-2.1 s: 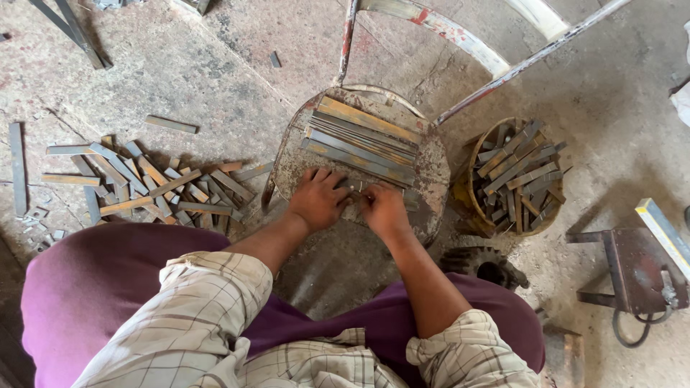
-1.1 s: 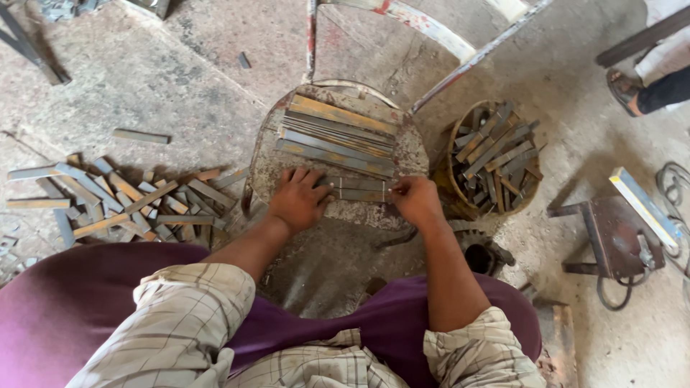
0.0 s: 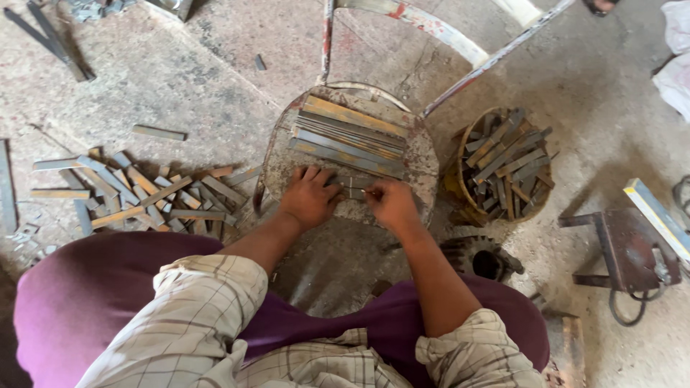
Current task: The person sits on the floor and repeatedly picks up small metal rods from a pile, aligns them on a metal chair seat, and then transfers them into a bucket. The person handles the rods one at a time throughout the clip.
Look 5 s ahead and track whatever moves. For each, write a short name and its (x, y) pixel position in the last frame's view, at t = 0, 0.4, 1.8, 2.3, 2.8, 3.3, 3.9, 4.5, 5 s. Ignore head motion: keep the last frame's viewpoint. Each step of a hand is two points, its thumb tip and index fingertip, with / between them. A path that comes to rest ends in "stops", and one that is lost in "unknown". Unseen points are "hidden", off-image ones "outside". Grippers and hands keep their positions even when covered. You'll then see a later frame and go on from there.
small white chalk piece: (364, 191) (351, 191) (569, 188) (554, 193) (498, 200) (438, 195) (434, 183) (409, 174) (383, 187)
dark grey flat metal strip: (349, 194) (349, 196) (525, 152) hidden hidden hidden hidden hidden hidden
rusty orange flat metal strip: (357, 117) (357, 117) (357, 117) (357, 117) (350, 116) (352, 118) (356, 177) (346, 183) (342, 184)
left hand: (339, 199)/(338, 190) (340, 200)/(338, 190) (456, 184)/(454, 174) (367, 133)/(364, 120) (317, 112)/(320, 101) (330, 117)/(332, 103) (332, 186)/(329, 170) (328, 190)/(326, 168) (331, 189)/(330, 175)
right hand: (367, 197)/(367, 192) (354, 194)/(354, 188) (572, 192)/(573, 190) (558, 197)/(557, 197) (502, 207)/(502, 203) (442, 198)/(441, 197) (438, 187)/(437, 187) (411, 175)/(412, 175) (387, 191)/(386, 185)

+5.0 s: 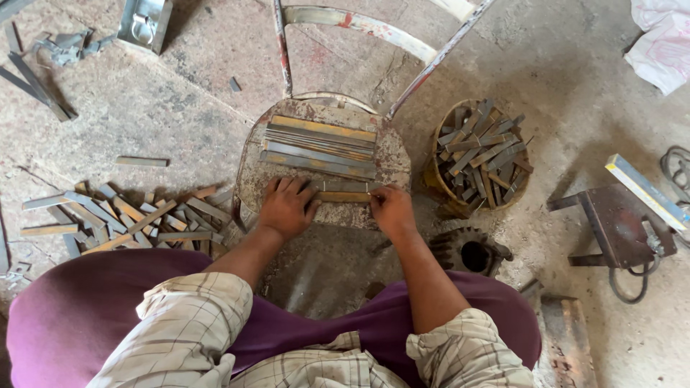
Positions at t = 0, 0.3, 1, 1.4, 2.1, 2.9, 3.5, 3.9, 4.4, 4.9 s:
small white chalk piece: (370, 194) (369, 194) (350, 197) (329, 195) (337, 258) (556, 170) (536, 178) (504, 188) (446, 196) (408, 173)
rusty orange flat metal strip: (325, 196) (324, 194) (326, 197) (326, 200) (328, 199) (412, 214) (474, 151) stops
grey and rusty flat metal strip: (323, 128) (323, 128) (323, 128) (323, 128) (323, 128) (323, 128) (323, 128) (325, 133) (323, 135) (317, 199)
left hand: (317, 202)/(315, 189) (318, 201)/(316, 188) (319, 203)/(317, 190) (319, 204)/(317, 192) (323, 204)/(319, 195) (389, 227)/(388, 218) (355, 146)/(351, 133) (283, 138)/(287, 125) (293, 130)/(300, 125) (294, 212)/(287, 201)
right hand: (374, 198)/(372, 192) (374, 198)/(371, 192) (353, 202)/(355, 198) (335, 200)/(332, 197) (340, 256)/(336, 251) (559, 177)/(561, 174) (541, 183)/(541, 180) (511, 192)/(511, 188) (454, 202)/(454, 197) (413, 177)/(413, 173)

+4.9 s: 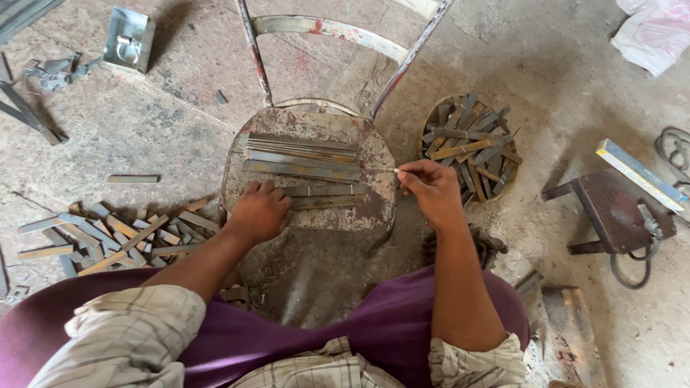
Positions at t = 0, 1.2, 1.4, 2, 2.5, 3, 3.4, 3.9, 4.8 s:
small white chalk piece: (397, 170) (377, 187) (374, 188) (356, 191) (335, 193) (315, 196) (319, 216) (326, 246) (497, 178)
grey and rusty flat metal strip: (309, 202) (311, 196) (310, 195) (308, 195) (309, 195) (312, 197) (314, 197) (317, 194) (458, 138)
left hand: (289, 217)/(281, 206) (299, 204)/(302, 195) (299, 204)/(301, 195) (300, 202)/(301, 193) (300, 203)/(302, 195) (302, 205)/(303, 195) (303, 205)/(305, 195) (302, 204)/(307, 195) (409, 136)/(412, 123)
right hand: (402, 174)/(402, 171) (379, 187)/(379, 186) (379, 188)/(377, 187) (359, 193)/(359, 191) (363, 218)/(366, 218) (318, 197)/(317, 193) (318, 198)/(320, 196) (328, 248)/(328, 241) (502, 182)/(500, 180)

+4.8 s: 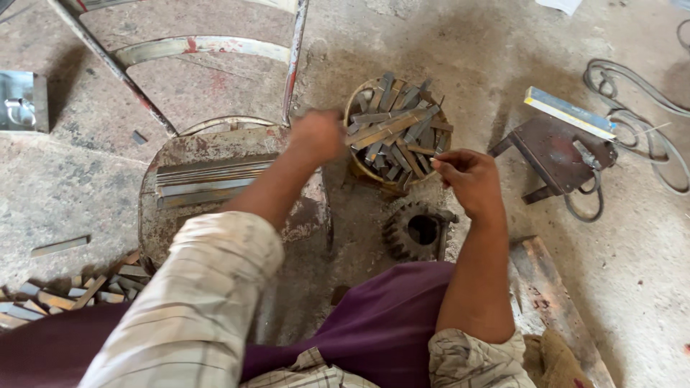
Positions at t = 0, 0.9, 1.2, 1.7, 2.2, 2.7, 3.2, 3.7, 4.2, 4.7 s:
small white chalk piece: (432, 160) (391, 178) (371, 166) (338, 176) (316, 188) (319, 183) (319, 183) (303, 197) (303, 197) (270, 206)
grey flat metal strip: (216, 163) (224, 158) (231, 204) (249, 211) (253, 209) stops
left hand: (339, 135)/(341, 121) (203, 156)/(209, 153) (225, 216)/(230, 207) (238, 218)/(235, 204) (242, 219)/(238, 208) (242, 222)/(239, 211) stops
right hand: (437, 163)/(437, 161) (394, 181)/(396, 177) (375, 170)/(377, 163) (339, 179)/(341, 174) (318, 190)/(321, 188) (325, 184)/(324, 181) (325, 184)/(324, 182) (308, 199)/(307, 195) (307, 200)/(306, 196) (272, 208)/(274, 206)

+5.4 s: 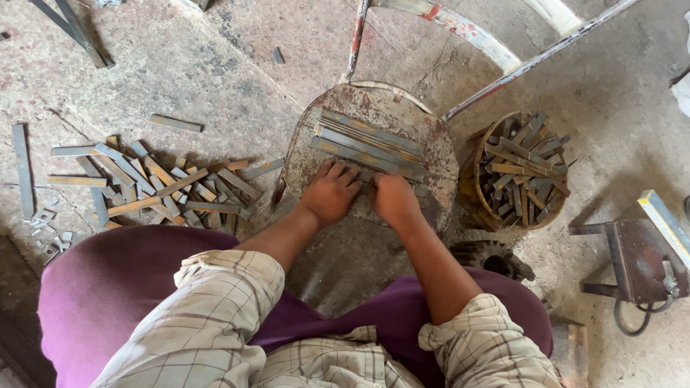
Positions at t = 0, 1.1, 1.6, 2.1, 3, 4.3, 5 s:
small white chalk piece: hidden (568, 197) (565, 205) (525, 199) (466, 188) (408, 187) (405, 184)
grey flat metal strip: (369, 190) (429, 215) (519, 143) stops
grey flat metal strip: (372, 129) (372, 129) (372, 129) (380, 130) (370, 181) stops
left hand: (355, 195)/(359, 183) (412, 218)/(413, 208) (438, 127)/(437, 115) (349, 124)/(349, 116) (356, 185)/(354, 165) (350, 186)/(353, 179) (353, 186)/(354, 179)
right hand: (373, 187)/(374, 185) (573, 201)/(571, 199) (568, 209)/(567, 209) (529, 203)/(529, 200) (468, 194)/(469, 190) (410, 188)/(411, 185) (409, 190)/(408, 186)

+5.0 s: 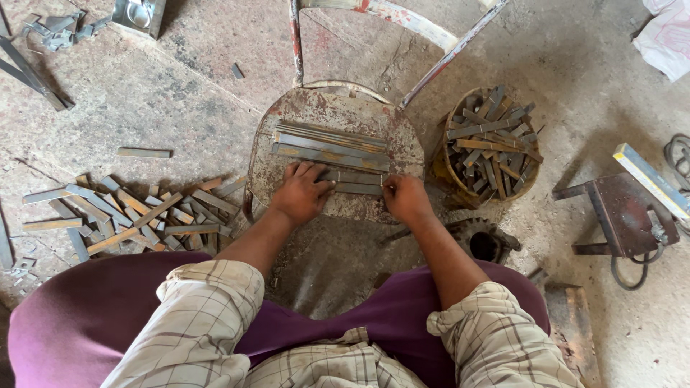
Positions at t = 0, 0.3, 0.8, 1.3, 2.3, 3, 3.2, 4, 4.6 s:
small white chalk piece: (383, 184) (387, 243) (346, 184) hidden hidden (346, 185) (356, 190) (401, 212) (541, 173)
grey flat metal strip: (339, 188) (339, 188) (339, 189) (339, 191) (341, 189) (341, 189) (343, 188) (361, 186) (454, 197)
left hand: (330, 194)/(331, 186) (331, 193)/(331, 186) (333, 195)/(331, 189) (335, 197)/(332, 189) (334, 194)/(332, 187) (335, 195)/(333, 188) (336, 194)/(334, 188) (332, 188)/(334, 180) (417, 202)/(412, 194)
right hand: (387, 190)/(386, 186) (391, 232)/(387, 228) (353, 188)/(350, 183) (348, 201)/(351, 201) (388, 213)/(387, 209) (350, 188)/(347, 183) (349, 189)/(349, 185) (405, 218)/(402, 211) (546, 176)/(545, 176)

